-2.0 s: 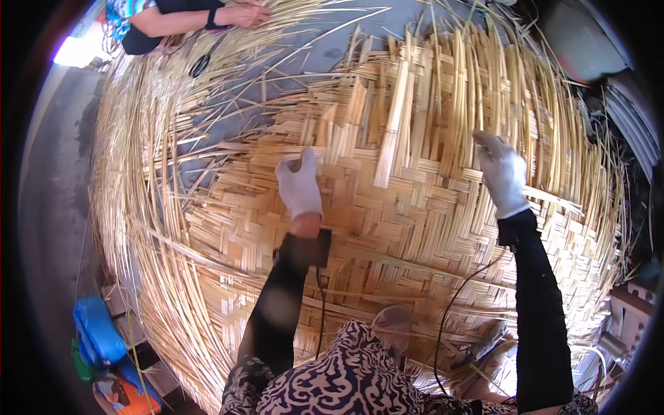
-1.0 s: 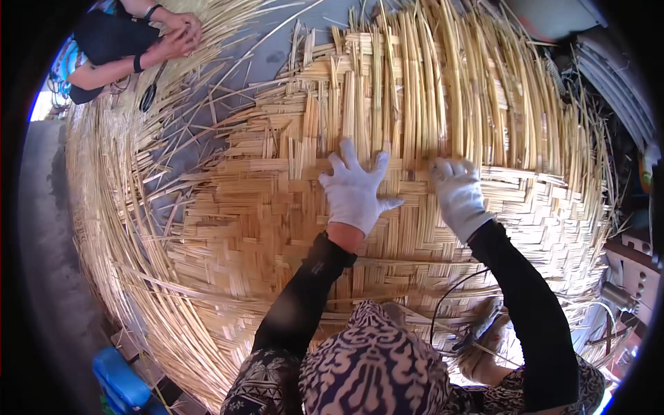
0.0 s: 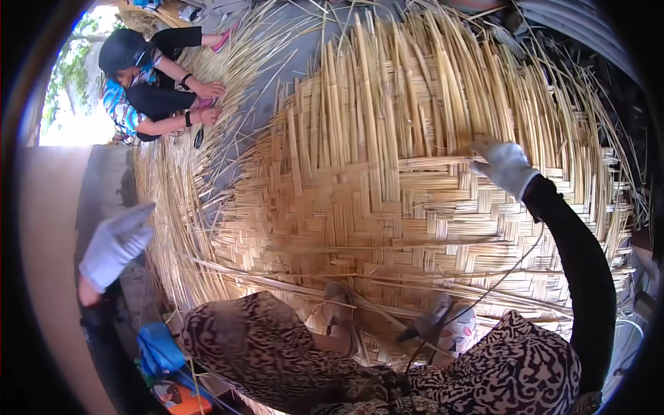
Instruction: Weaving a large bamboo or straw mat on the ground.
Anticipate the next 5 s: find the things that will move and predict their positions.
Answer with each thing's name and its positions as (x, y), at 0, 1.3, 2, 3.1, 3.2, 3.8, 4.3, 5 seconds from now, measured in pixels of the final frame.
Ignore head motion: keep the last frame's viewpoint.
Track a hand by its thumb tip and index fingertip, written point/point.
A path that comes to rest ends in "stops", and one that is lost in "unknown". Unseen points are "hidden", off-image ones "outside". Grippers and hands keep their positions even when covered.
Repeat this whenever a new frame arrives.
left hand: (155, 232)/(156, 210) (407, 125)/(407, 132) (464, 149)/(460, 127) (477, 134)/(471, 142) (471, 133)/(465, 142) (440, 126)/(434, 104) (446, 138)/(433, 136) (450, 143)/(441, 133)
right hand: (476, 166)/(475, 146) (433, 124)/(446, 121) (503, 158)/(503, 146) (479, 130)/(488, 125) (472, 127)/(488, 124) (504, 133)/(495, 121) (501, 143)/(494, 132) (513, 180)/(506, 163)

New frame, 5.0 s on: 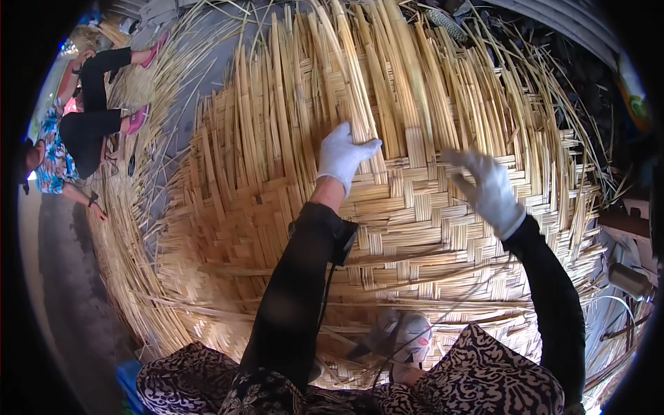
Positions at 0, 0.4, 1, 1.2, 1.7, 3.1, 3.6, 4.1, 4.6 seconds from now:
thin bamboo strip: hidden hidden hidden hidden hidden (350, 339) (400, 293) (458, 226) (435, 220)
left hand: (376, 143)/(366, 133) (376, 147)/(359, 134) (396, 186)/(387, 188) (398, 222)/(386, 217) (331, 232)/(316, 231) (359, 318)/(356, 310) (384, 310)/(393, 303) (416, 259)/(412, 256) (438, 260)/(430, 246)
right hand: (453, 178)/(444, 160) (441, 262)/(434, 253) (431, 275)/(425, 269) (438, 271)/(436, 266) (469, 218)/(472, 214) (460, 294)/(462, 293) (475, 263)/(476, 256) (447, 307)/(448, 301) (453, 300)/(454, 302)

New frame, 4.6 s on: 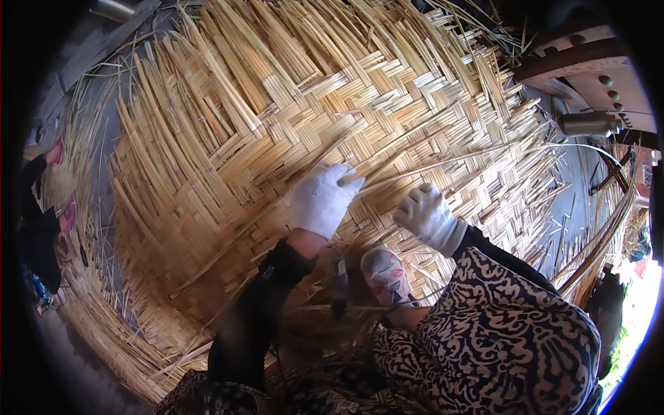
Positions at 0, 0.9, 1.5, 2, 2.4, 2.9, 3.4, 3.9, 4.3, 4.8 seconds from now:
flat pale bamboo strip: (332, 308) (332, 308) (332, 308) (332, 308) (244, 267) (243, 184) (263, 183) (260, 170) (258, 160) (255, 149)
thin bamboo strip: (337, 145) (290, 135) (288, 178) hidden hidden hidden hidden hidden hidden hidden
long curved bamboo strip: (472, 156) (472, 156) (472, 156) (472, 156) (472, 156) (472, 156) (442, 159) (436, 141) (491, 137) (487, 137)
left hand: (361, 181)/(346, 172) (278, 171)/(278, 178) (274, 210)/(270, 220) (278, 272)/(273, 261) (271, 331)/(271, 325) (252, 215)/(247, 230) (310, 204)/(328, 192) (280, 192)/(263, 191) (293, 266)/(280, 264) (268, 215)/(274, 228)
right hand: (406, 216)/(408, 217) (405, 246)/(411, 232) (418, 254)/(420, 250) (383, 293)/(387, 270) (370, 286)/(373, 278) (367, 244)/(371, 236) (415, 150)/(399, 156) (436, 251)/(429, 240) (430, 144)/(434, 155) (443, 158)/(442, 176)

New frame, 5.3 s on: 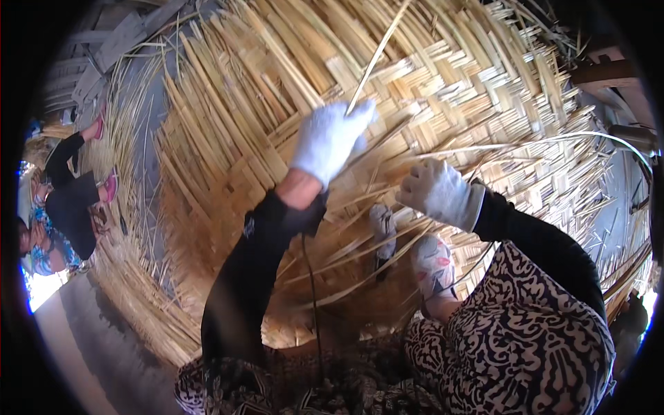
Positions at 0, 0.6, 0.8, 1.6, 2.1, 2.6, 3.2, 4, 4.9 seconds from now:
knife with cloth-wrapped handle: (384, 239) hidden hidden (544, 150) (532, 76) (521, 109) (497, 165) stops
flat pale bamboo strip: (371, 67) (405, 1) outside outside outside outside (448, 21) (434, 58) (463, 59)
short bamboo strip: hidden hidden hidden hidden hidden (543, 1) (476, 39) (444, 55) (469, 55)
left hand: (372, 105)/(367, 118) (413, 53)/(420, 72) (409, 28)/(425, 49) (483, 27)/(487, 27) (502, 7)/(498, 9) (519, 54)/(526, 63) (456, 108)/(459, 121) (419, 108)/(436, 132) (433, 125)/(437, 137)
right hand: (416, 196)/(418, 196) (383, 263)/(381, 259) (387, 268)/(380, 257) (552, 156)/(531, 129) (546, 75)/(545, 67) (539, 44)/(540, 40) (440, 67)/(432, 58) (428, 86)/(417, 79) (444, 82)/(436, 84)

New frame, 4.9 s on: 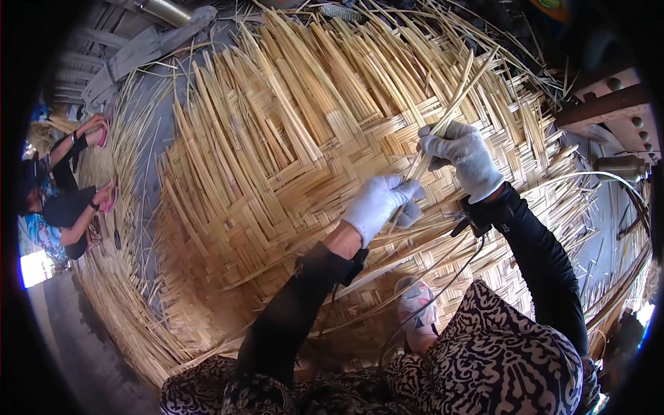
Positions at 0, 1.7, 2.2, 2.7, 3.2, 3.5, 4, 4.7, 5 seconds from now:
flat pale bamboo strip: (444, 122) (362, 109) (360, 116) hidden hidden hidden hidden hidden hidden
short bamboo strip: (452, 112) (364, 109) (362, 117) hidden hidden hidden hidden hidden hidden
left hand: (415, 179)/(419, 188) (323, 126)/(323, 129) (320, 134)/(322, 137) (340, 146)/(330, 147) (400, 119)/(387, 117) (386, 105)/(374, 117) (376, 103)/(369, 115) (389, 114)/(381, 117) (372, 114)/(373, 108)
right hand: (427, 139)/(420, 139) (373, 108)/(374, 104) (369, 102)/(376, 99) (392, 117)/(400, 114) (403, 88)/(402, 77) (386, 90)/(393, 85) (374, 92)/(378, 88) (411, 93)/(408, 82) (409, 103)/(415, 98)

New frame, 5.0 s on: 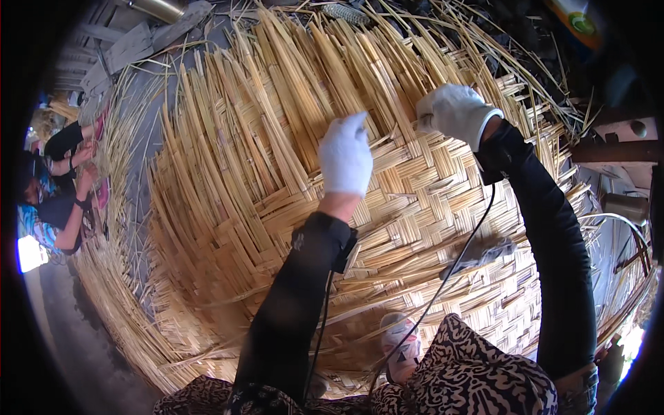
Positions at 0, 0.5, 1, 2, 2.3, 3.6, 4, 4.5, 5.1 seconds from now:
left hand: (373, 138)/(374, 129) (446, 143)/(438, 137) (433, 111)/(426, 128) (425, 190)/(424, 191) (375, 185)/(372, 179) (281, 181)/(276, 162) (269, 200)/(273, 188) (282, 270)/(278, 266) (330, 314)/(321, 302)
right hand: (416, 128)/(423, 120) (454, 125)/(467, 126) (439, 82)/(438, 83) (449, 96)/(464, 57) (413, 158)/(411, 118) (310, 161)/(304, 142) (298, 176)/(307, 164) (339, 209)/(340, 208) (388, 288)/(390, 286)

